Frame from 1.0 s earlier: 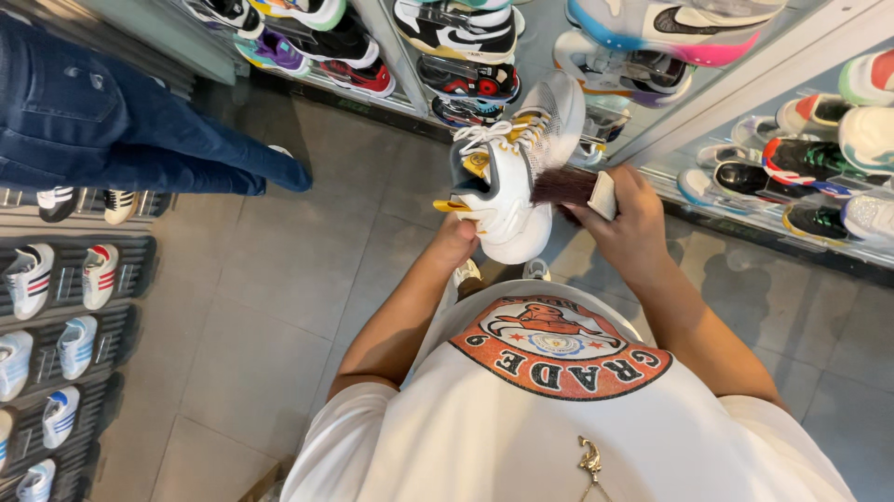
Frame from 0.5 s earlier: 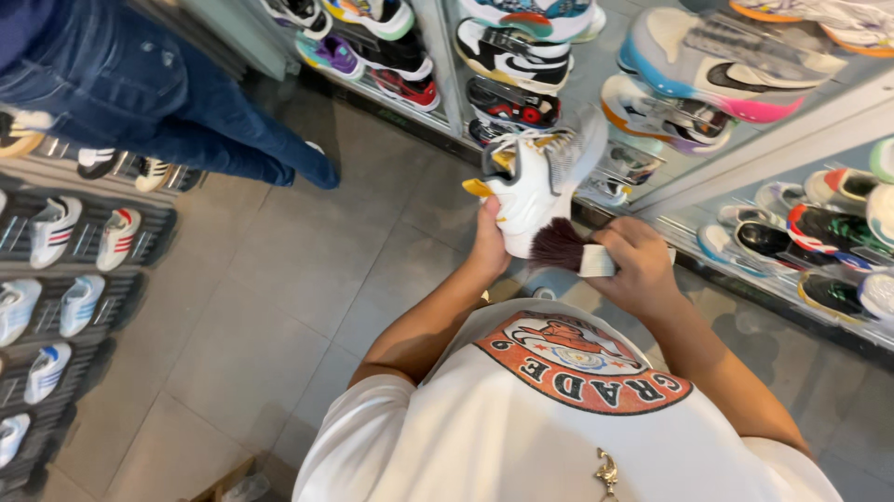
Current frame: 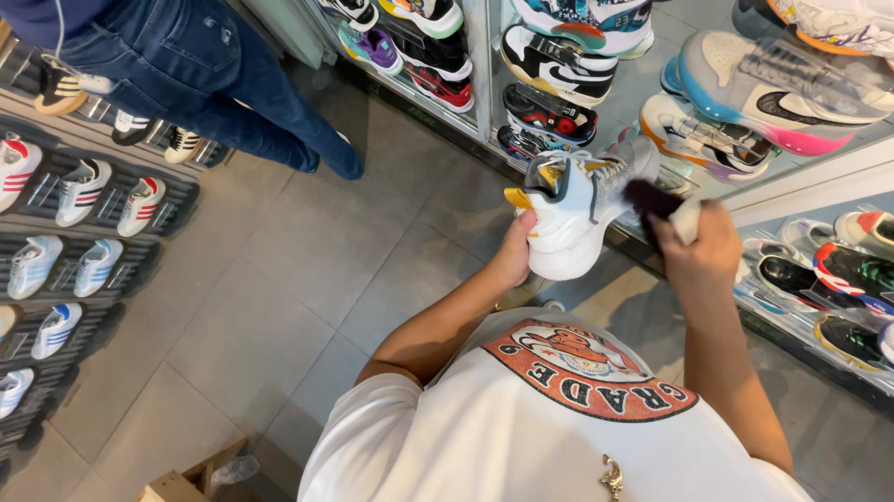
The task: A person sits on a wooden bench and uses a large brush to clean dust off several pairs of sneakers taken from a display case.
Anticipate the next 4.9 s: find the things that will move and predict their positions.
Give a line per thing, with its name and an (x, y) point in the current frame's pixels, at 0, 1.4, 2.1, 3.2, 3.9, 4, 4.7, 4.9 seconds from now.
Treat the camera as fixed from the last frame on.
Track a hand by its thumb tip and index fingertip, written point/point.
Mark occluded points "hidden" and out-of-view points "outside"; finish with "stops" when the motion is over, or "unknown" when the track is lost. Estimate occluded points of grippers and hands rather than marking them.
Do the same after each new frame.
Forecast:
white and grey sneaker with yellow tabs: (583, 199) (592, 204) (609, 184) (609, 187) (656, 215) (652, 208) (600, 190) (560, 182)
large brush with dark bristles and white handle: (670, 216) (642, 259) (654, 249) (762, 213) (761, 232) (711, 252) (631, 283) (636, 308)
left hand: (535, 218)/(567, 204) (551, 195)/(578, 198) (538, 179)/(579, 170) (533, 169)/(589, 161) (564, 294)/(627, 184) (561, 304)/(617, 178) (555, 246)/(574, 189) (528, 206)/(535, 188)
right hand: (654, 228)/(689, 226) (625, 275)/(662, 261) (641, 266)/(676, 259) (745, 207)/(772, 193) (727, 249)/(781, 253) (683, 269)/(742, 258) (625, 260)/(636, 265) (644, 288)/(628, 284)

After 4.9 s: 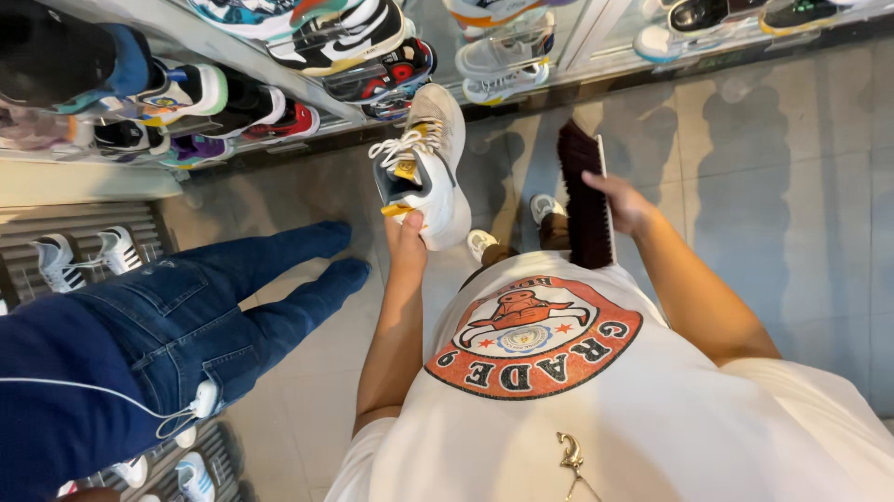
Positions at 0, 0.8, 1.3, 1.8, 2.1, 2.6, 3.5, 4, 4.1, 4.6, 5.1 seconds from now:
white and grey sneaker with yellow tabs: (427, 165) (471, 185) (479, 170) (476, 161) (478, 160) (473, 166) (462, 168) (455, 168) (457, 167) (464, 167) (483, 143)
large brush with dark bristles and white handle: (588, 195) (556, 106) (506, 26) (508, 20) (510, 17) (514, 31) (524, 69) (529, 89) (526, 81) (536, 88) (541, 151)
left hand: (420, 213)/(413, 186) (460, 202)/(454, 189) (478, 191)/(471, 175) (480, 184)/(468, 165) (483, 181)/(469, 161) (478, 187)/(465, 169) (466, 193)/(452, 172) (460, 188)/(443, 171) (462, 188)/(447, 171) (468, 187)/(452, 169) (505, 188)/(464, 152)
right hand: (580, 175)/(566, 177) (561, 130)/(572, 104) (521, 28)/(517, 18) unknown

